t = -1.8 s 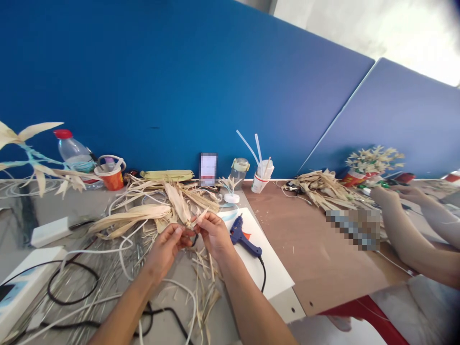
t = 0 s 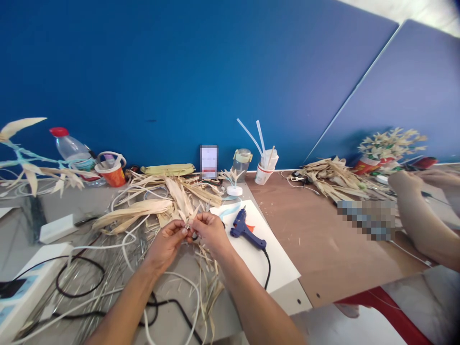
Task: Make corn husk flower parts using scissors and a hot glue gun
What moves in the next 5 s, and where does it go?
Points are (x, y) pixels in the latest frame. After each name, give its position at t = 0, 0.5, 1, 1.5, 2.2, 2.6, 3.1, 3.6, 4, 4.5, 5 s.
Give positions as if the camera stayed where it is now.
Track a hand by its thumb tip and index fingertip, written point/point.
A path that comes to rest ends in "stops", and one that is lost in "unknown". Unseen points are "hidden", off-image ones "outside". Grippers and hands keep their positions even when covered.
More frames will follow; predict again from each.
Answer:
small corn husk petal cluster: (188, 225) (187, 225) (186, 227) (184, 228) (182, 230) (178, 227) (179, 225) (176, 226) (175, 226) (177, 226) (185, 226)
thin corn husk strip: hidden hidden hidden hidden (206, 215) (211, 236) (213, 251) hidden hidden hidden hidden
left hand: (190, 230)/(187, 227) (190, 231)/(186, 228) (189, 232)/(186, 230) (189, 233)/(187, 231) (186, 234)/(185, 233) (183, 228)/(179, 228) (183, 229)/(180, 227) (180, 231)/(178, 230) (180, 232)/(177, 230) (180, 230)/(179, 230) (187, 231)/(186, 232)
right hand: (189, 221)/(193, 227) (188, 223)/(192, 228) (186, 224)/(192, 229) (191, 223)/(195, 231) (211, 209)/(211, 214) (212, 210)/(209, 209) (207, 224)/(210, 226) (211, 237)/(211, 226) (221, 244)/(211, 237) (193, 223)/(187, 227) (193, 218)/(193, 233)

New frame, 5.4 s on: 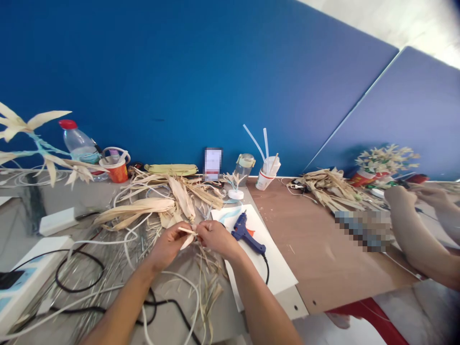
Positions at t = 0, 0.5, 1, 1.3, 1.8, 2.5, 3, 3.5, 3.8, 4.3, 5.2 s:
small corn husk petal cluster: (189, 236) (191, 237) (179, 231) (178, 226) (181, 225) (178, 220) (175, 221) stops
left hand: (197, 236)/(194, 236) (195, 237)/(194, 239) (186, 233)/(182, 232) (183, 230)/(180, 231) (184, 229)/(182, 227) (183, 226)/(180, 226) (181, 225)/(179, 225) (177, 225)/(176, 224) stops
right hand: (195, 226)/(201, 241) (198, 228)/(208, 242) (226, 205)/(227, 221) (210, 211)/(213, 210) (190, 229)/(186, 229) (220, 211)/(216, 208) (233, 212)/(230, 212) (212, 224)/(212, 224) (220, 221)/(222, 220) (214, 212)/(214, 211) (219, 214)/(215, 214)

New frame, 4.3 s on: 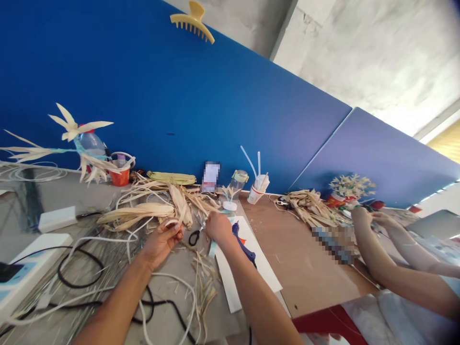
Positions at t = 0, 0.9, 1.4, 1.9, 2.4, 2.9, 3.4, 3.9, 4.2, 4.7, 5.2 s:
blue hot glue gun: (241, 242) (241, 242) (234, 238) (246, 231) (213, 227) (207, 228) (205, 232) (202, 235) (199, 238) (199, 243) (198, 244)
right hand: (211, 219)/(211, 219) (216, 221)/(212, 221) (238, 247)/(240, 241) (243, 233)/(242, 232) (208, 244)/(205, 237) (201, 242)/(199, 240) (198, 244)/(200, 244) (197, 249)/(202, 250) (195, 251)/(197, 247) (200, 253)/(197, 247) (199, 255)/(198, 250)

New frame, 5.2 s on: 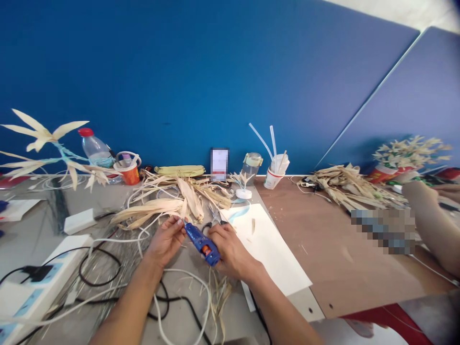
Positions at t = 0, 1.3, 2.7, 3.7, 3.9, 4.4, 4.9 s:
blue hot glue gun: (203, 244) (207, 238) (232, 220) (248, 232) stops
small corn husk petal cluster: (180, 218) (181, 217) (181, 217) (187, 221) (188, 221) (192, 222) (197, 220)
left hand: (184, 222)/(180, 220) (185, 221)/(180, 220) (185, 223)/(182, 223) (190, 226)/(187, 225) (190, 224)/(186, 225) (191, 222)/(191, 222) (188, 226)/(193, 221)
right hand: (209, 253)/(207, 247) (205, 251)/(214, 250) (233, 228)/(237, 225) (196, 226)/(187, 226) (196, 228)/(186, 226) (197, 230)/(186, 228) (197, 233)/(185, 224)

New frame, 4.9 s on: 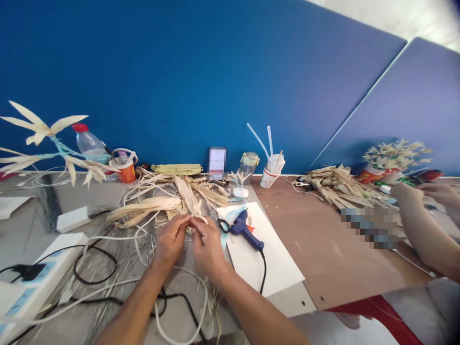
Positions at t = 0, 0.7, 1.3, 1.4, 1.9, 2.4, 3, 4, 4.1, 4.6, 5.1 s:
small corn husk petal cluster: (195, 218) (192, 216) (194, 216) (193, 216) (191, 219) (196, 215) (194, 217) (190, 224) stops
left hand: (186, 223)/(191, 219) (192, 221)/(191, 222) (194, 223)/(194, 224) (194, 223)/(195, 224) (194, 224)/(194, 226) (193, 225)/(197, 227) (189, 225)/(188, 231) (193, 225)/(190, 237) (194, 225)/(191, 237) (195, 222)/(191, 228) (194, 225)/(192, 238)
right hand: (195, 230)/(183, 221) (199, 221)/(192, 221) (197, 222)/(196, 226) (196, 221)/(196, 222) (194, 223)/(193, 223) (195, 222)/(196, 226) (194, 223)/(197, 221) (191, 224)/(193, 231) (192, 225)/(194, 231) (193, 226)/(191, 225) (193, 225)/(196, 227)

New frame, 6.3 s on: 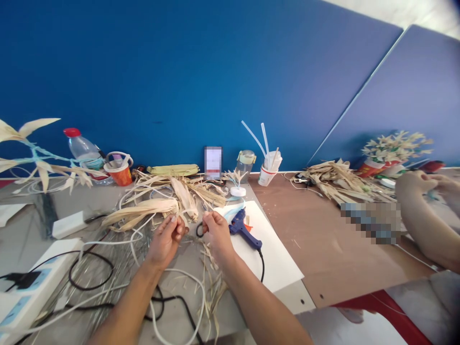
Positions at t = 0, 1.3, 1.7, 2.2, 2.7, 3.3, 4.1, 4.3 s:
small corn husk petal cluster: (179, 215) (158, 208) (160, 206) (175, 213) (182, 213) (185, 215) (180, 213) (179, 211)
wide corn husk piece: hidden hidden (187, 219) (189, 227) (193, 226) stops
left hand: (180, 217)/(179, 224) (160, 214)/(163, 218) (161, 213)/(162, 216) (181, 220)/(180, 220) (189, 224)/(189, 220) (192, 226)/(189, 226) (183, 219)/(193, 218) (183, 218)/(192, 219)
right hand: (205, 212)/(206, 224) (196, 204)/(201, 218) (189, 220)/(188, 219) (189, 232)/(194, 231) (194, 232)/(197, 231) (199, 228)/(199, 228) (208, 223)/(200, 222) (206, 226)/(197, 223)

